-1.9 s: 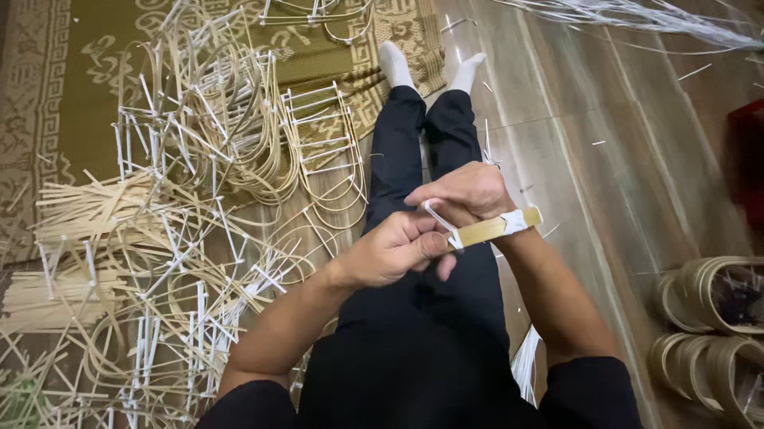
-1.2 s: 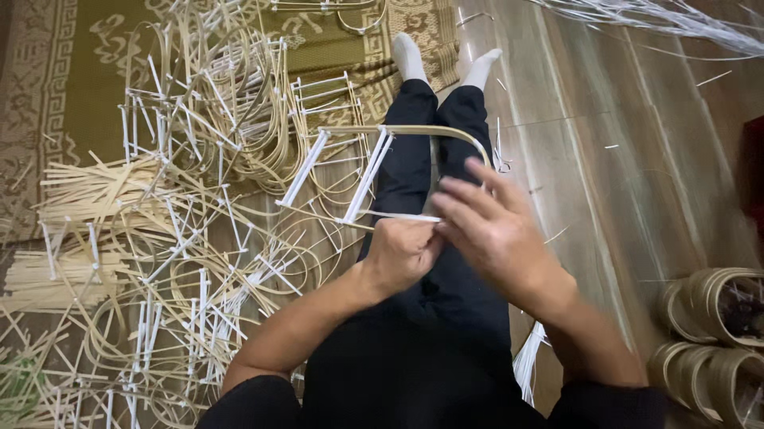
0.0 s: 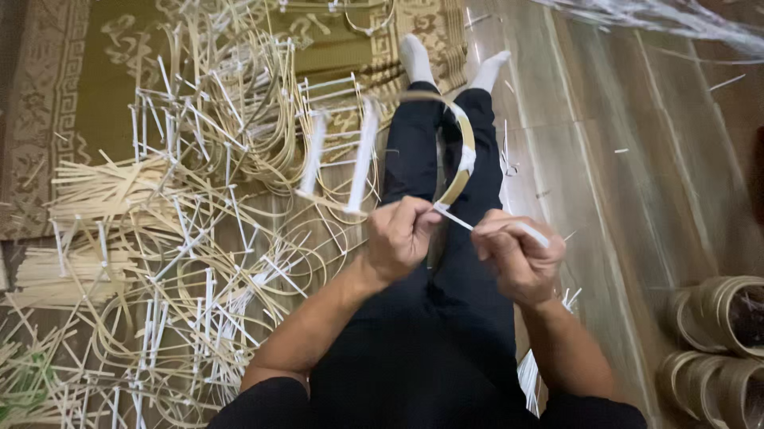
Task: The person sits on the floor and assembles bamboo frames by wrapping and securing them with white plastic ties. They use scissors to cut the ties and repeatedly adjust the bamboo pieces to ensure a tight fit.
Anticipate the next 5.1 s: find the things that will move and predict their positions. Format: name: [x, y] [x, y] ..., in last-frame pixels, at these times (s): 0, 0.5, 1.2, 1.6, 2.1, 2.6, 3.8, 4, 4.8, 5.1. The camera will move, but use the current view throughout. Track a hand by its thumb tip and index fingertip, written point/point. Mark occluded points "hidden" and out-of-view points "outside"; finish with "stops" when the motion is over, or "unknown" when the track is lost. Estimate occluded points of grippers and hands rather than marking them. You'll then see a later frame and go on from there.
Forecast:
double U-shaped bamboo frame with white bindings: [388, 155] [458, 165] [447, 185] [505, 221] [461, 201] [415, 176] [459, 191] [452, 195] [422, 185] [430, 171]
white plastic tie: [472, 226] [441, 226] [452, 218] [457, 215] [406, 194] hidden [442, 240] [434, 237] [448, 216] [446, 229]
left hand: [440, 208]/[428, 209] [424, 190]/[419, 209] [438, 216]/[428, 226] [447, 240]/[451, 247] [426, 224]/[439, 225] [434, 217]/[435, 218] [419, 222]/[413, 233] [418, 237]/[417, 240] [441, 226]/[442, 223] [426, 206]/[429, 210]
right hand: [492, 231]/[480, 233] [454, 221]/[447, 220] [446, 232]/[442, 223] [451, 189]/[441, 193] [432, 200]/[429, 182] [433, 231]/[429, 217] [439, 255]/[442, 234] [453, 242]/[446, 239] [472, 253]/[481, 219] [457, 247]/[456, 234]

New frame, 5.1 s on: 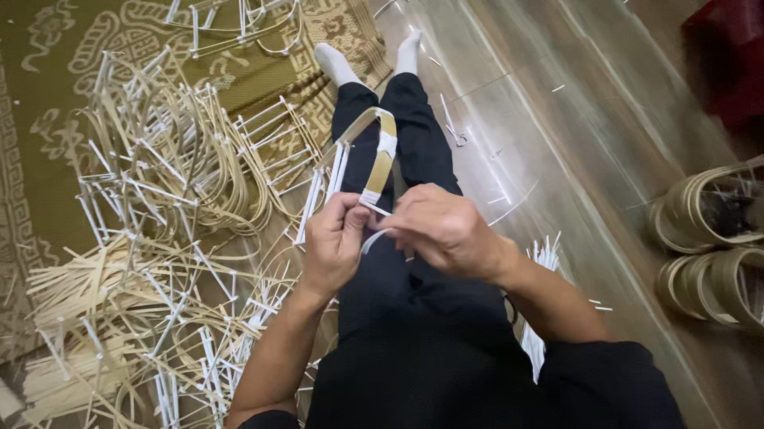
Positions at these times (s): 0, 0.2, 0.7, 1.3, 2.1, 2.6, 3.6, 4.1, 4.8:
double U-shaped bamboo frame with white bindings: [358, 173] [380, 174] [353, 207] [307, 199] [339, 268] [340, 288] [334, 338] [323, 351] [320, 350]
white plastic tie: [377, 226] [388, 233] [341, 219] hidden hidden [402, 243] [382, 236] [361, 242] [361, 244]
left hand: [363, 207]/[371, 209] [354, 213]/[366, 216] [316, 201]/[325, 209] [232, 169]/[234, 168] [371, 197]/[380, 191] [366, 225]/[374, 217] [370, 252]/[370, 243] [355, 254]/[350, 250] [358, 250]/[359, 248]
right hand: [394, 240]/[387, 229] [393, 237]/[388, 228] [355, 227]/[347, 222] [356, 232]/[345, 225] [372, 203]/[363, 197] [370, 229]/[360, 229] [380, 236]/[370, 228] [369, 241]/[358, 233] [366, 241]/[356, 233]

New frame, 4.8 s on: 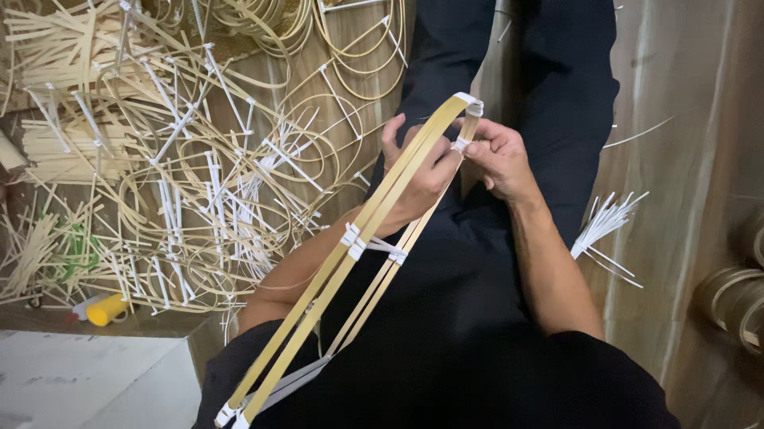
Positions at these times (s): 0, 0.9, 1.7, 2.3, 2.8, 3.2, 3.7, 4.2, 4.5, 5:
double U-shaped bamboo frame with white bindings: [365, 253] [358, 251] [360, 245] [362, 248] [366, 246] [368, 247] [364, 244] [270, 130] [252, 53] [326, 69]
white plastic tie: [458, 145] [453, 149] [452, 148] [442, 122] [434, 100] [447, 146] [431, 87] [411, 55] [393, 27] outside
left hand: [453, 156]/[456, 153] [449, 158]/[446, 149] [449, 158]/[447, 148] [445, 139]/[443, 137] [436, 132]/[434, 116] [441, 132]/[438, 134] [429, 134]/[427, 124] [290, 74]/[301, 64] [114, 1]/outside [293, 87]/[301, 97]
right hand: [466, 143]/[454, 122] [457, 150]/[449, 123] [455, 151]/[451, 123] [454, 151]/[452, 117] [451, 147]/[454, 108] [452, 147]/[458, 105] [458, 148]/[466, 104] [632, 181]/[644, 160] [565, 255]/[566, 249] [543, 266]/[545, 265]

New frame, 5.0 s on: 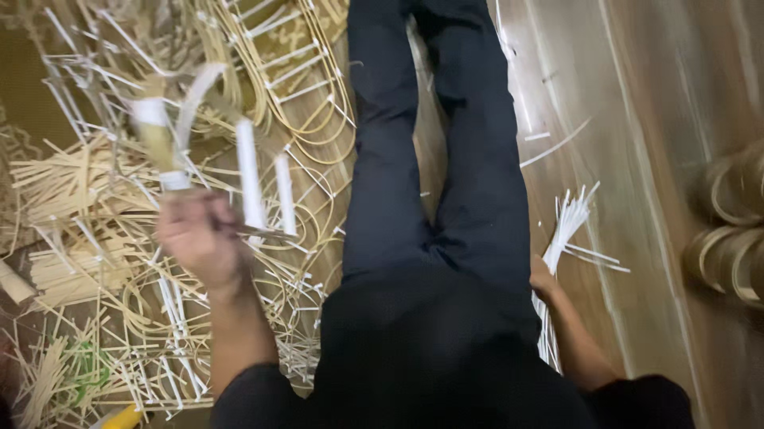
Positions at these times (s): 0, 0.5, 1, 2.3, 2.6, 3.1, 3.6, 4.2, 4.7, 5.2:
double U-shaped bamboo frame with white bindings: [215, 173] [274, 196] [268, 202] [260, 196] [255, 189] [256, 190] hidden hidden hidden hidden
white plastic tie: [197, 95] [272, 137] hidden hidden hidden hidden hidden hidden hidden hidden
black scissors: hidden hidden [335, 284] [317, 276] [319, 278] [344, 262] [455, 205] [543, 187] hidden hidden
left hand: [192, 193]/[202, 198] [257, 204]/[260, 190] [262, 216]/[252, 209] [286, 225]/[273, 224] [285, 226]/[271, 228] [275, 217]/[263, 206] outside [194, 84]/[140, 61] [167, 64]/[119, 40] [60, 102]/[41, 102]
right hand: [499, 265]/[503, 264] [477, 221]/[482, 219] [327, 316]/[317, 291] [311, 277]/[313, 307] [320, 269]/[316, 308] [346, 257]/[345, 291] [465, 193]/[445, 217] [554, 173]/[529, 188] [543, 163]/[558, 160] [538, 171]/[546, 131]

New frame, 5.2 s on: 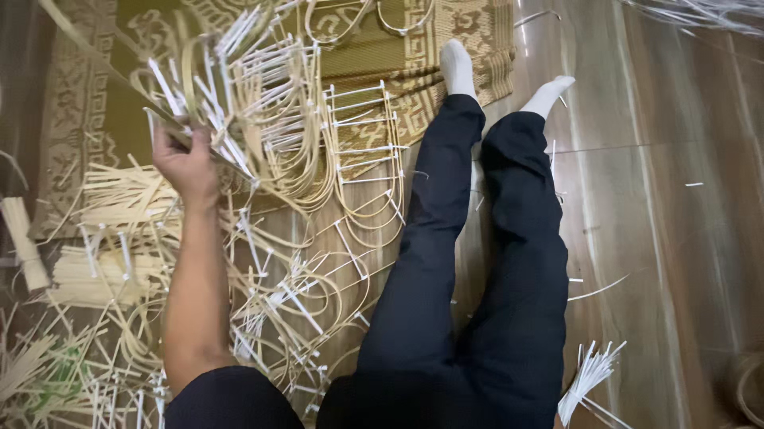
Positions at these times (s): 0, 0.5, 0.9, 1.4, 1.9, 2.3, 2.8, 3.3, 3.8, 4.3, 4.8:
U-shaped bamboo frame with white crossbars: [221, 107] [310, 195] [412, 319] [606, 284] [568, 292] [564, 319] [521, 299] [511, 293] [524, 271] [502, 287] [514, 300]
U-shaped bamboo frame with white crossbars: [197, 107] [225, 236] [360, 354] [497, 277] [501, 297] [500, 287] [482, 276] [472, 277] [425, 249] [155, 348] [495, 288]
U-shaped bamboo frame with white crossbars: [143, 77] [113, 150] [331, 255] [499, 185] [515, 235] [530, 272] [505, 286] [491, 283] [442, 247] [132, 347] hidden
left hand: [205, 117]/[190, 113] [165, 166]/[128, 116] [397, 329]/[345, 221] [523, 311]/[515, 282] [506, 340]/[514, 327] [485, 357]/[490, 342] [484, 315]/[494, 293] [480, 314]/[480, 300] [386, 307]/[378, 301] [220, 344]/[225, 333] [499, 350]/[507, 330]
right hand: [601, 308]/[619, 275] [579, 315]/[592, 302] [584, 325]/[585, 275] [563, 325]/[595, 255] [571, 297]/[603, 246] [554, 331]/[577, 263] [501, 329]/[507, 293] [499, 330]/[500, 302] [510, 344]/[516, 321] [502, 336]/[507, 314] [507, 333]/[495, 310]

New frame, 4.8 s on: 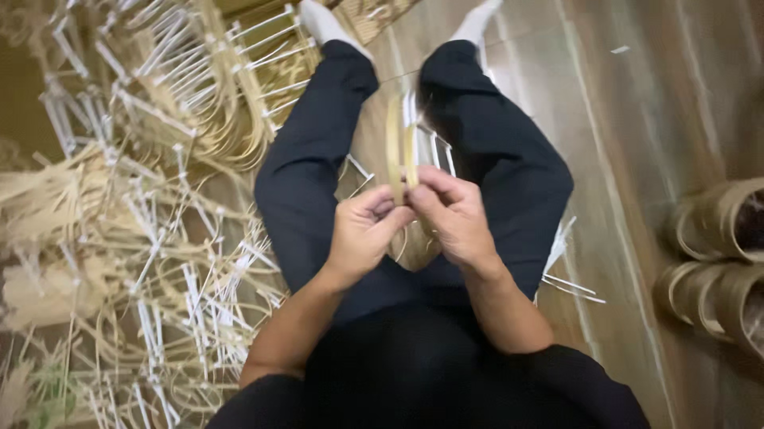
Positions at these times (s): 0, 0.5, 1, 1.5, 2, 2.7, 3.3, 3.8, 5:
U-shaped bamboo frame with white crossbars: [415, 155] [403, 164] [419, 211] [417, 204] [412, 174] [414, 183] [418, 179] [421, 179] [431, 189]
U-shaped bamboo frame with white crossbars: [395, 149] [386, 153] [411, 207] [413, 201] [410, 173] [411, 183] [416, 179] [419, 180] [427, 191]
left hand: [412, 208]/[417, 187] [403, 200]/[409, 188] [385, 189]/[398, 199] [384, 169]/[383, 195] [405, 162]/[392, 173] [416, 167]/[403, 177] [415, 176]/[408, 181] [415, 178]/[407, 186] [424, 199]/[411, 204]
right hand: [413, 188]/[401, 172] [422, 188]/[406, 173] [419, 184]/[408, 162] [429, 176]/[419, 170] [425, 166]/[421, 160] [433, 175]/[423, 168] [435, 176]/[425, 170] [435, 184]/[426, 173] [451, 210]/[435, 189]

